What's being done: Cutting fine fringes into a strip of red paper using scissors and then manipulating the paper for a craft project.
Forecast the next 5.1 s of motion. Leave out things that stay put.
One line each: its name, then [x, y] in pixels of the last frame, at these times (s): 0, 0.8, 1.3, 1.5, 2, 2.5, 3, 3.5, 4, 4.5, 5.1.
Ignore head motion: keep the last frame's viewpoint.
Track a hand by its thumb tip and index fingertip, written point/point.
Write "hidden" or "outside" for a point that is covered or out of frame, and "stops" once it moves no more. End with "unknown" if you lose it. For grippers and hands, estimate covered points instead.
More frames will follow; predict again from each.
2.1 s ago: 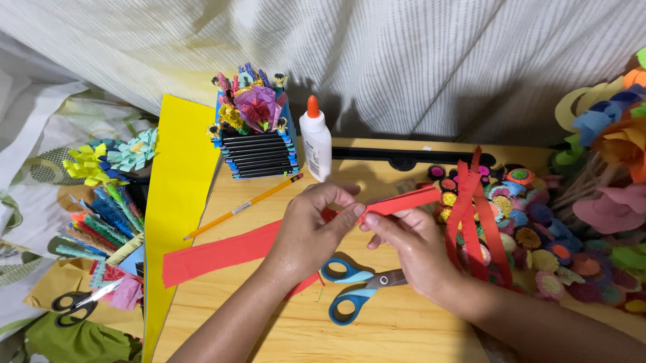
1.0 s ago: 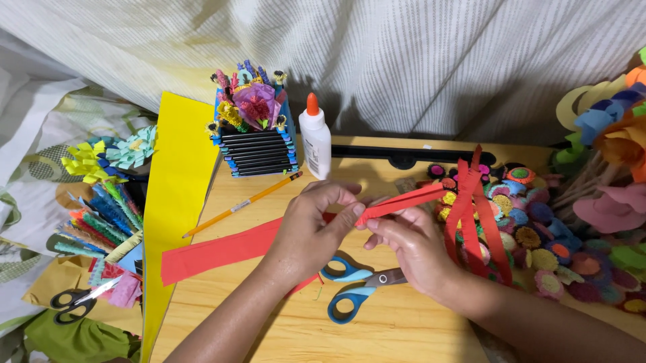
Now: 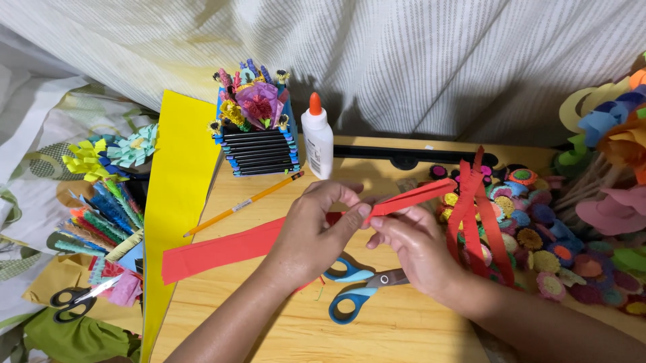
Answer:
right hand: [374, 220]/[368, 209] [368, 224]/[365, 227] [371, 213]/[374, 221] [365, 225]/[364, 216] [369, 227]/[363, 218] [372, 221]/[369, 221] [368, 230]/[359, 219] [369, 221]/[362, 215] [362, 235]/[357, 220] stops

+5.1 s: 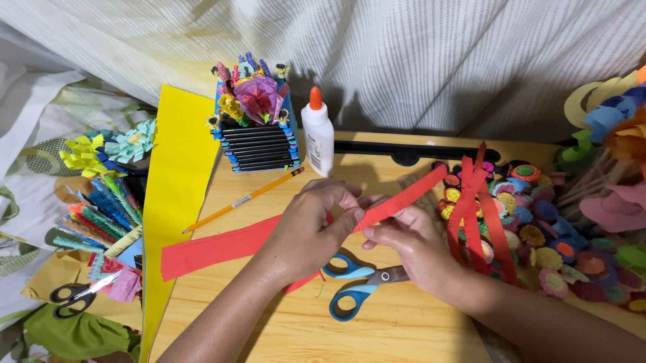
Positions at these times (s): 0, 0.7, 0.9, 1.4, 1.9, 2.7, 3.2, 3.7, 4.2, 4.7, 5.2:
narrow fringed red paper strip: [384, 210] [381, 206] [383, 208] [381, 212] [378, 212] [369, 207] [372, 211] [369, 194] [394, 178] [442, 139] [433, 147]
blue-handled scissors: [368, 279] [368, 279] [368, 279] [368, 279] [368, 279] [368, 279] [368, 279] [381, 278] [376, 273] [456, 219] [455, 207]
left hand: [357, 214]/[358, 217] [354, 210]/[357, 213] [354, 214]/[357, 218] [361, 215]/[358, 221] [361, 213]/[360, 218] [318, 208]/[315, 211] [350, 291]/[359, 277] [350, 294]/[355, 275] [335, 288]/[371, 254] [396, 268]/[384, 240] [415, 261]/[398, 222]
right hand: [363, 228]/[359, 215] [373, 217]/[365, 205] [367, 223]/[364, 223] [358, 238]/[358, 220] [357, 235]/[358, 218] [384, 198]/[381, 186] [389, 193]/[389, 187] [385, 202]/[383, 192] [402, 182]/[399, 169] [450, 145]/[450, 134] [436, 151]/[439, 140]

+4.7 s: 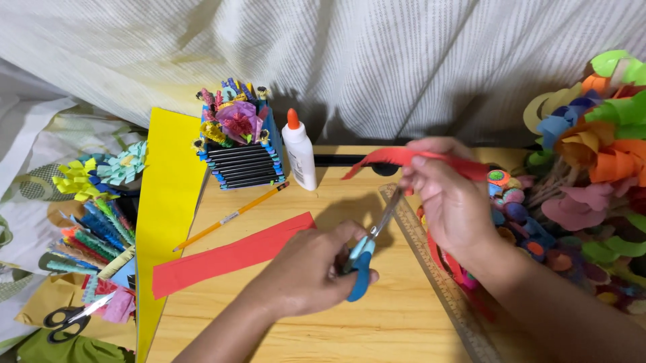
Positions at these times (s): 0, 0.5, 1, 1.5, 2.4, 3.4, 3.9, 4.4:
narrow fringed red paper strip: [409, 156] [402, 164] [399, 177] [389, 193] [382, 199] stops
blue-handled scissors: [370, 240] [375, 229] [368, 228] [354, 226] [336, 227] stops
left hand: [374, 278]/[363, 253] [390, 271]/[375, 234] [385, 273]/[380, 241] [381, 273]/[374, 236] [378, 272]/[381, 227] [374, 271]/[369, 258] [377, 273]/[367, 259] [379, 274]/[363, 266]
right hand: [416, 161]/[416, 152] [405, 167]/[407, 157] [397, 182]/[397, 168] [390, 198]/[391, 186] [381, 207]/[385, 191] stops

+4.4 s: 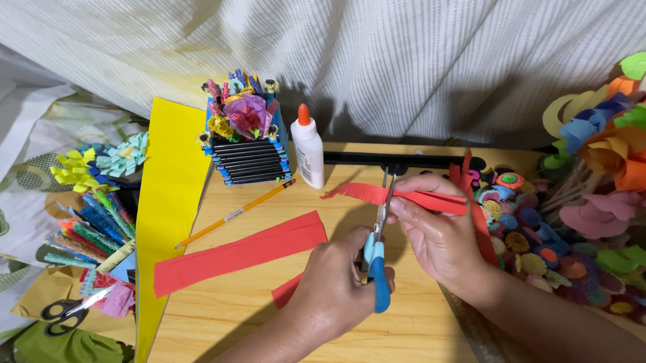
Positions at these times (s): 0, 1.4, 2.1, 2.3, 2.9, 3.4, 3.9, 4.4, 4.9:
left hand: [391, 275]/[375, 266] [386, 274]/[375, 265] [381, 274]/[371, 267] [384, 275]/[376, 263] [369, 270]/[368, 264] [369, 269]/[364, 262] [377, 276]/[365, 266] [381, 275]/[370, 264] [383, 275]/[369, 266]

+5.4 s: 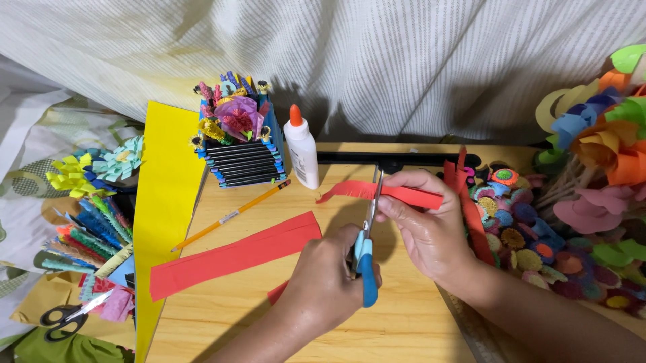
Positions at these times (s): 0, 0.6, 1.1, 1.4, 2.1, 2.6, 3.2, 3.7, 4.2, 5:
left hand: [374, 271]/[366, 267] [363, 271]/[358, 266] [373, 275]/[365, 262] [365, 269]/[363, 264] [377, 278]/[366, 264] [374, 274]/[360, 265] [376, 274]/[365, 265] [361, 274]/[366, 268] [360, 271]/[361, 264] [372, 275]/[363, 264]

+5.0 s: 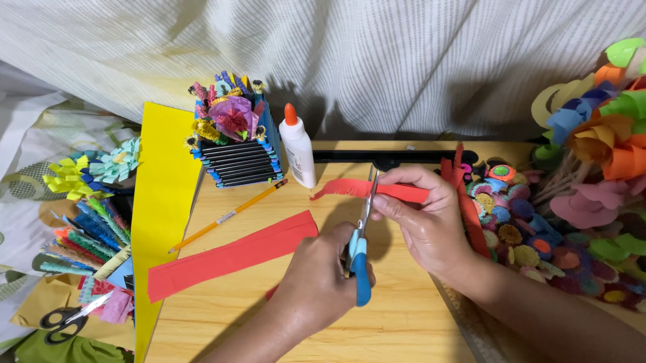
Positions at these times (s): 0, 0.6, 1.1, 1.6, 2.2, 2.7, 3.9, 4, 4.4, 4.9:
left hand: [369, 273]/[360, 262] [357, 273]/[361, 268] [356, 267]/[353, 262] [357, 271]/[352, 265] [370, 276]/[363, 262] [361, 272]/[366, 267] [364, 274]/[366, 265] [360, 271]/[357, 265] [357, 269]/[363, 267] [361, 275]/[359, 267]

